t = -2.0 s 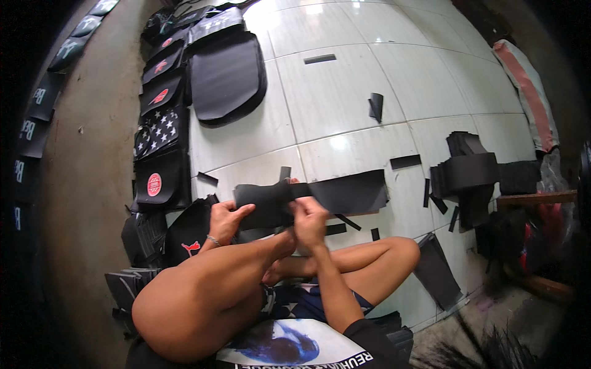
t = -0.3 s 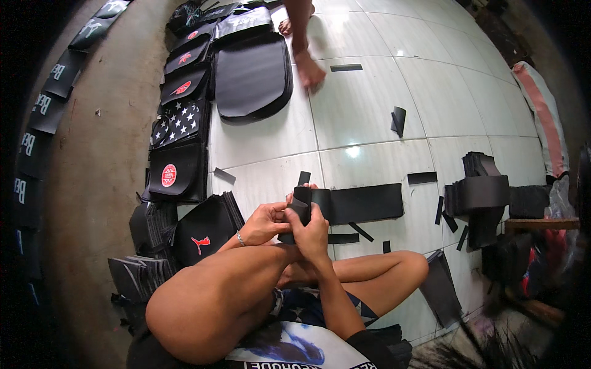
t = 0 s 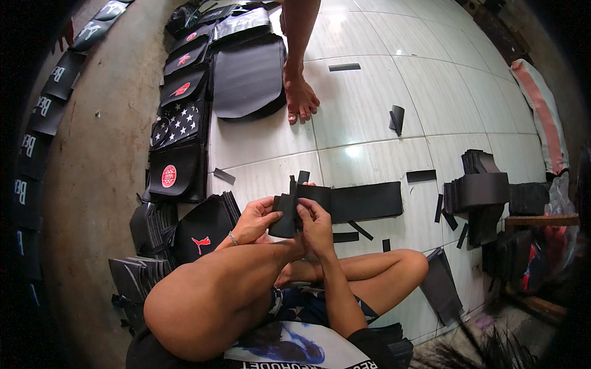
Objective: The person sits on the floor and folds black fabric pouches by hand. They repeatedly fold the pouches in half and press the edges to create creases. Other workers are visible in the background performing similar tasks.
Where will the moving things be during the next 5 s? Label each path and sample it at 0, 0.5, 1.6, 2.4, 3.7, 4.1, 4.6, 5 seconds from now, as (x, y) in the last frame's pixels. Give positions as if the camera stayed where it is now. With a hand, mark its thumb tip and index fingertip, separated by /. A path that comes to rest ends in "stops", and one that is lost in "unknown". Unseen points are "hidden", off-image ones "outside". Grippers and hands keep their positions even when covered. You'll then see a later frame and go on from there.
left hand: (283, 215)/(289, 202) (264, 201)/(260, 179) (266, 204)/(270, 204) (278, 209)/(280, 204) (259, 203)/(259, 199) (274, 207)/(274, 204) (276, 211)/(276, 206) (261, 211)/(263, 208)
right hand: (299, 205)/(297, 201) (317, 203)/(314, 203) (391, 204)/(397, 201) (394, 207)/(395, 206) (344, 209)/(350, 202) (295, 212)/(303, 204) (316, 209)/(313, 212) (338, 201)/(340, 199)

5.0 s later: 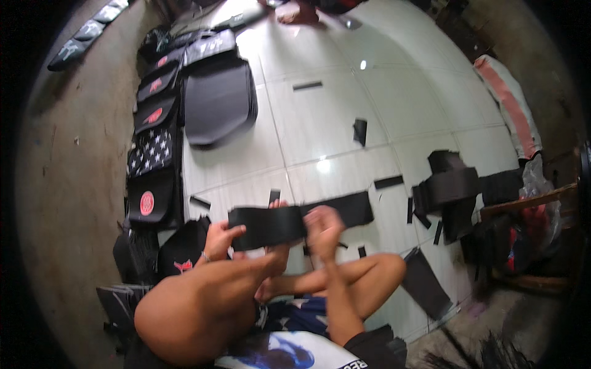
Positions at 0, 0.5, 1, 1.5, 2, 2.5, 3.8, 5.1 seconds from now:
left hand: (239, 231)/(241, 227) (256, 228)/(254, 225) (256, 229)/(255, 227) (249, 229)/(247, 226) (257, 230)/(257, 225) (259, 227)/(259, 221) (265, 226)/(265, 220) (255, 226)/(254, 223)
right hand: (311, 214)/(313, 212) (310, 220)/(309, 219) (258, 234)/(264, 223) (366, 213)/(368, 210) (272, 230)/(271, 226) (271, 231)/(278, 222) (269, 232)/(272, 227) (378, 215)/(379, 215)

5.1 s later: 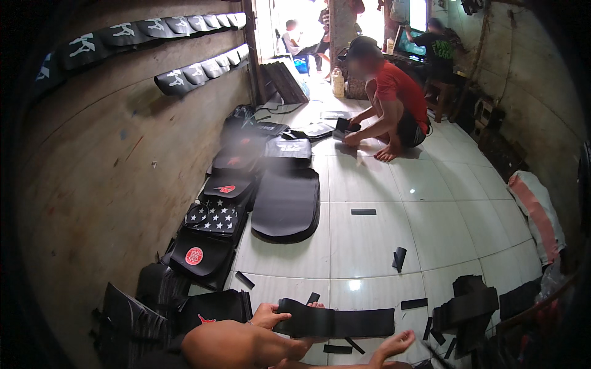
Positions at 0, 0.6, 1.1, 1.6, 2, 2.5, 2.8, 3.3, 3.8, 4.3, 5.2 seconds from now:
left hand: (290, 315)/(289, 313) (297, 318)/(296, 316) stops
right hand: (400, 328)/(400, 329) (359, 323)/(360, 323) (303, 324)/(303, 320) (351, 322)/(357, 319) (322, 324)/(321, 324) (300, 323)/(305, 318) (363, 329)/(363, 329) (310, 325)/(311, 322) (303, 324)/(312, 317) (314, 325)/(313, 321) (305, 325)/(305, 320)

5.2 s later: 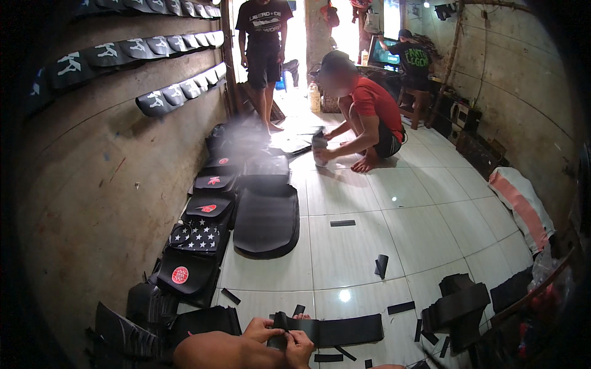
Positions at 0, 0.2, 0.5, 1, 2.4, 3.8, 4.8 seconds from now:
stack of long black fabric strips: (323, 332) (324, 332) (324, 331) (325, 331) (324, 331) (340, 326) (345, 333)
left hand: (283, 332)/(283, 329) (280, 331)/(280, 329) (282, 331)/(281, 329) (283, 331)/(283, 328) (287, 330)/(286, 328) (284, 319)/(287, 309) (328, 335)/(332, 323)
right hand: (290, 336)/(289, 331) (314, 333)/(317, 329) (325, 330)/(332, 326) (338, 333)/(338, 334) (347, 331)/(349, 330) (383, 333)/(380, 332) (371, 328)/(382, 330)

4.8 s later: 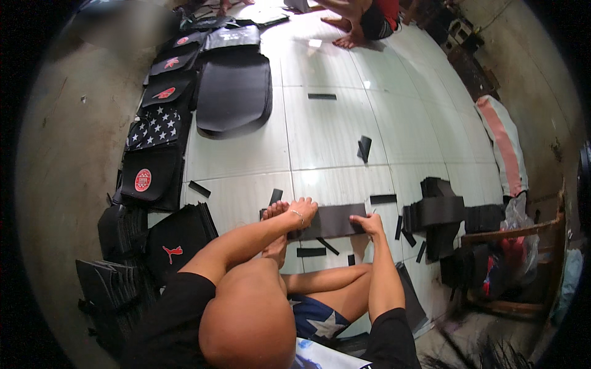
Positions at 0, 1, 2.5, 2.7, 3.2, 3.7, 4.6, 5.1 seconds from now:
stack of long black fabric strips: (326, 221) (328, 220) (334, 224) (347, 227) (383, 198) (362, 190) (311, 215) (311, 216)
left hand: (309, 224)/(312, 209) (308, 224)/(312, 208) (363, 209)/(388, 174) (368, 220)/(377, 202) (400, 181)/(405, 164) (357, 159)/(354, 144) (274, 205)/(270, 204) (280, 193)/(259, 194)
right hand: (352, 218)/(362, 220) (351, 216)/(353, 215) (366, 213)/(375, 196) (353, 226)/(368, 206) (353, 240)/(355, 224) (362, 232)/(360, 219) (342, 228)/(347, 223) (340, 226)/(344, 221)

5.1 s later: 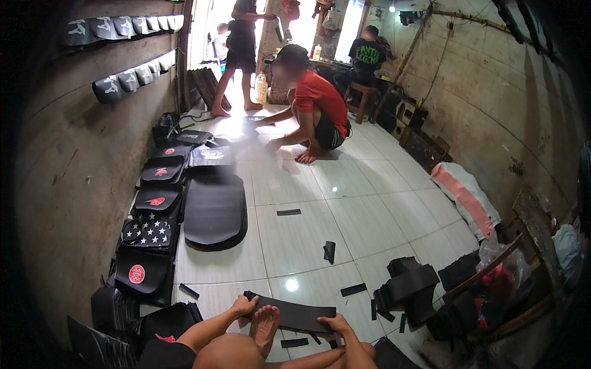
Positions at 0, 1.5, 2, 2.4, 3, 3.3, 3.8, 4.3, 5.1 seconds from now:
stack of long black fabric strips: (290, 315) (298, 318) (300, 319) (308, 317) (285, 311) (274, 319) (275, 319) (270, 322) (267, 323)
left hand: (259, 298)/(241, 300) (252, 318)/(249, 324) (243, 304)/(244, 309) (258, 304)/(257, 306) (282, 303)/(279, 316) (265, 304)/(269, 307) (267, 318)/(262, 316) (262, 323)/(259, 319) (260, 323)/(259, 321)
right hand: (318, 320)/(322, 316) (327, 311)/(331, 304) (327, 312)/(330, 308) (336, 311)/(339, 304) (277, 325)/(284, 308) (254, 329)/(267, 314) (267, 332)/(271, 326) (303, 339)/(306, 331) (260, 329)/(270, 313)

